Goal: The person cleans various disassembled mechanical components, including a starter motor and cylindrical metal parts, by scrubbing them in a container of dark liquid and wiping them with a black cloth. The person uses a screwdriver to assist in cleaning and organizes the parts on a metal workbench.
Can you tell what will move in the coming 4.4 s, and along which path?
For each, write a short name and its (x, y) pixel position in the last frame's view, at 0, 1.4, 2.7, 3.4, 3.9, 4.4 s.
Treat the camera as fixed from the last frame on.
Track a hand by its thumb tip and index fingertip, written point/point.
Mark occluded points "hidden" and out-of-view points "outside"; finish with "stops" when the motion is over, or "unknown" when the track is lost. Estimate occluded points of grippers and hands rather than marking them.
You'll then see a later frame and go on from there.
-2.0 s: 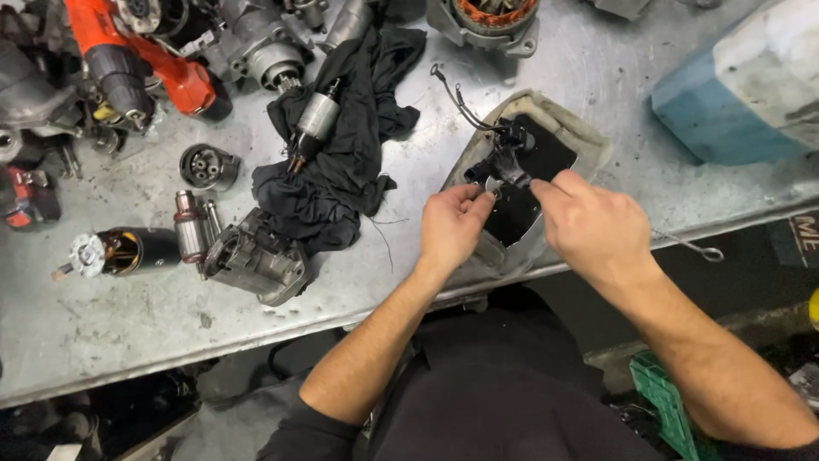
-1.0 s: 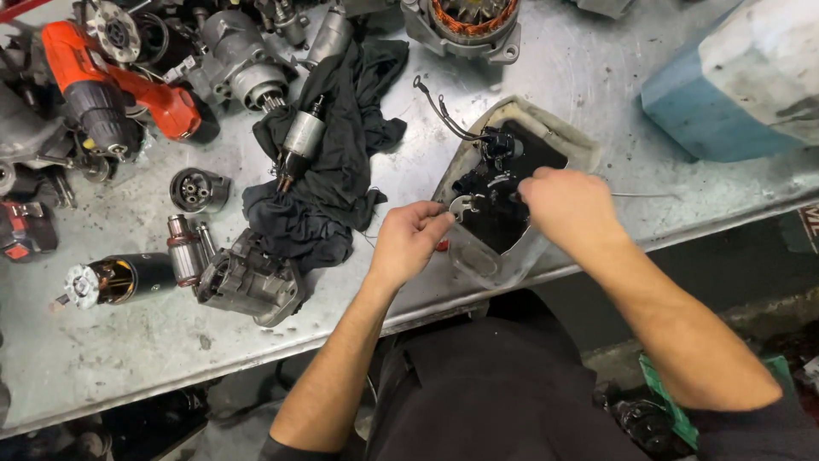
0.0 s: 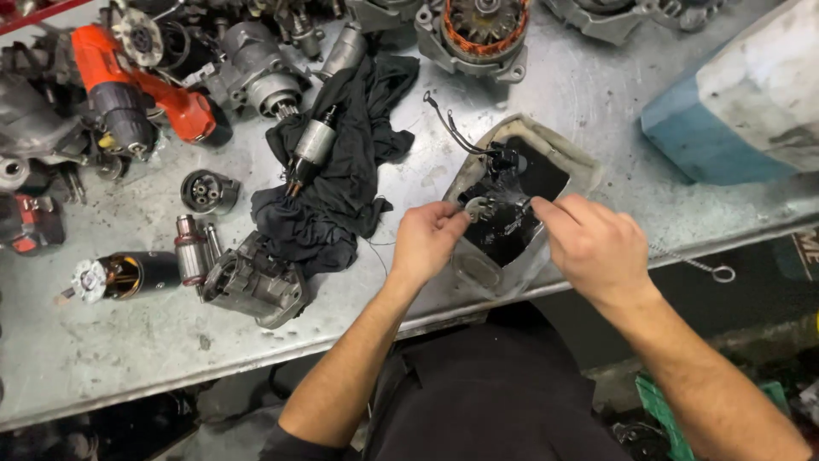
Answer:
small metal fork lever: (479, 209) (470, 209) (430, 215) (428, 218) (427, 233) (425, 248)
brush with twisted wire handle: (608, 234) (581, 239) (594, 200) (570, 158) stops
left hand: (467, 212)/(465, 211) (464, 210)/(466, 214) (407, 233)/(411, 240) (419, 237)/(422, 240) unknown
right hand: (551, 215)/(533, 198) (521, 219)/(518, 205) (556, 208)/(547, 202) outside outside outside

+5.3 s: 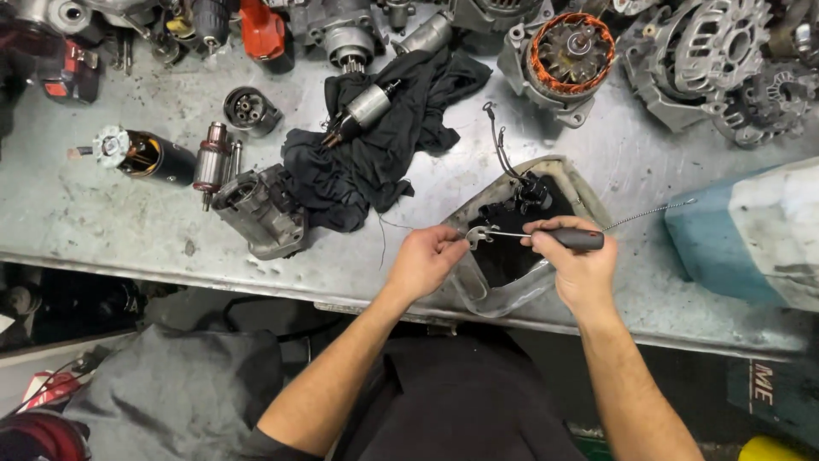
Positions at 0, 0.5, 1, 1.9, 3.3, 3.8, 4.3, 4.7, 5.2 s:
dark-handled screwdriver: (553, 237) (551, 237) (548, 224) (548, 233) (551, 231) (551, 232) (583, 227) (619, 149) (611, 144)
right hand: (539, 236)/(545, 224) (537, 234)/(543, 224) (543, 218)/(548, 213) (532, 227)/(543, 223) (530, 222)/(542, 222) (527, 225)/(540, 225) (561, 218)/(572, 218) (621, 158)/(611, 147) (617, 242)/(629, 226)

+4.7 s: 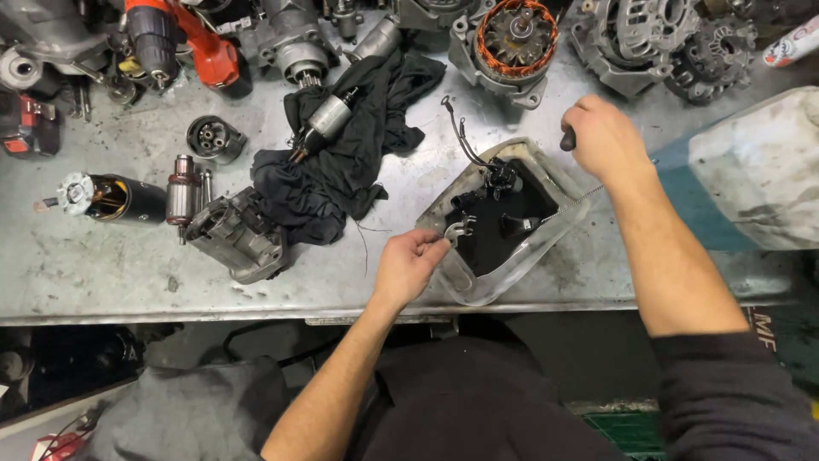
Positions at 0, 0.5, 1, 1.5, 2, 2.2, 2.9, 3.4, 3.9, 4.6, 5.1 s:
small metal fork lever: (457, 230) (461, 223) (463, 222) (465, 222) (466, 222) (464, 223) (462, 219) (464, 222) (456, 220) (432, 215) (340, 165)
brush with twisted wire handle: (582, 199) (584, 210) (572, 241) (553, 249) (566, 250) (565, 251) (569, 247) (573, 242) (598, 249) (567, 239) (549, 221)
left hand: (445, 243)/(443, 244) (450, 236)/(449, 237) (452, 235)/(452, 236) (463, 231)/(459, 233) (461, 230)/(458, 232) (463, 231)/(461, 231) (459, 228)/(455, 229) (457, 229)/(453, 232) (450, 229)/(451, 234) (429, 225)/(433, 228) (349, 180)/(354, 183)
right hand: (578, 139)/(566, 130) (588, 220)/(598, 204) (547, 235)/(548, 235) (516, 233)/(517, 211) (512, 240)/(512, 217) (512, 240)/(511, 218) (514, 238)/(509, 215) (510, 233)/(505, 210) (540, 231)/(544, 216) (543, 253)/(558, 224) (550, 252)/(567, 224)

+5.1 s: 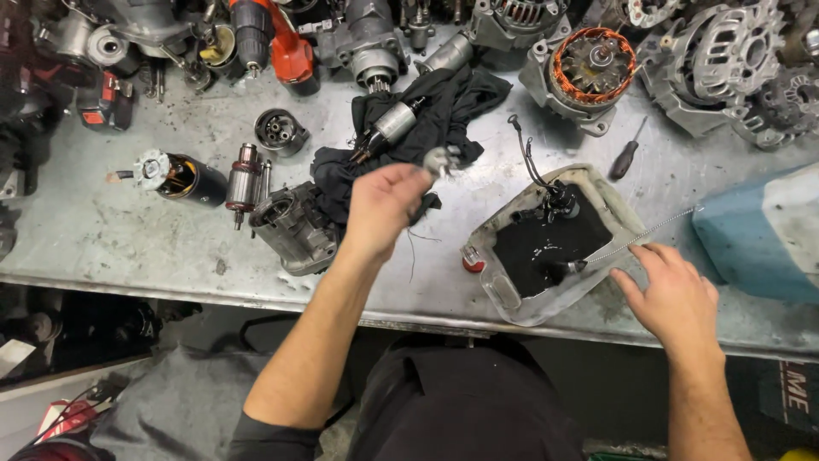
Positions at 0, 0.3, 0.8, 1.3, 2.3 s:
small metal fork lever: (439, 161) (410, 100) (406, 111) (409, 136) (409, 136)
small dark grey cloth: (339, 190) (339, 190) (339, 190) (354, 197) (400, 232)
left hand: (431, 178)/(435, 182) (400, 121)/(403, 127) (400, 141)/(405, 148) (366, 222)/(351, 216) (398, 246)/(396, 248)
right hand: (616, 274)/(635, 248) (626, 280)/(645, 255) (637, 295)/(655, 276) (624, 299)/(638, 281) (628, 318)/(639, 297)

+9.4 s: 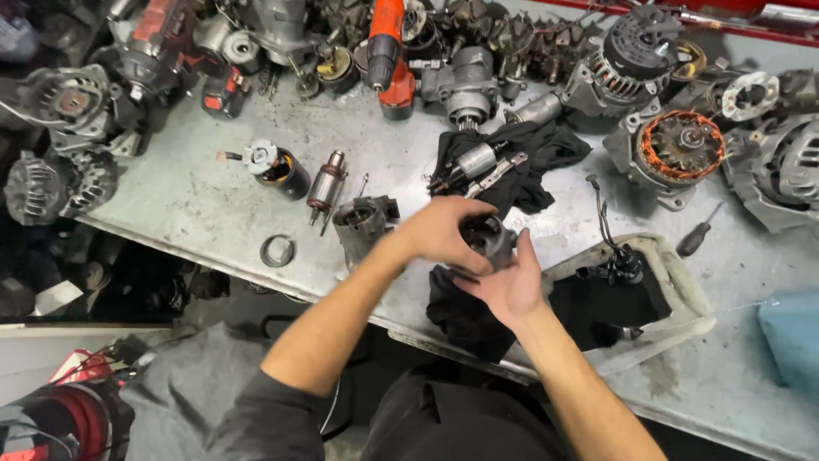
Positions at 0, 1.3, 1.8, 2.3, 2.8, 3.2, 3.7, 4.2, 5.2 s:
cylindrical metal cup housing: (486, 243) (492, 244) (498, 241) (523, 236) (530, 237) (545, 250) (546, 255) (555, 276) (514, 239)
metal disc with small gears: hidden hidden (479, 242) (482, 238) (484, 238) (477, 245) (475, 253) (431, 266) (252, 230)
left hand: (481, 272)/(494, 218) (480, 232)/(497, 228) (474, 228)/(490, 222) (462, 226)/(479, 215) (465, 229)/(484, 214) (458, 234)/(481, 219) (457, 242)/(481, 227) (412, 255)/(432, 236) (229, 226)/(240, 214)
right hand: (525, 231)/(473, 229) (471, 259)/(479, 209) (479, 259)/(487, 210) (512, 253)/(526, 213) (555, 240)/(542, 202) (586, 249)/(547, 216) (586, 248)/(544, 222) (595, 270)/(546, 247) (533, 225)/(505, 206)

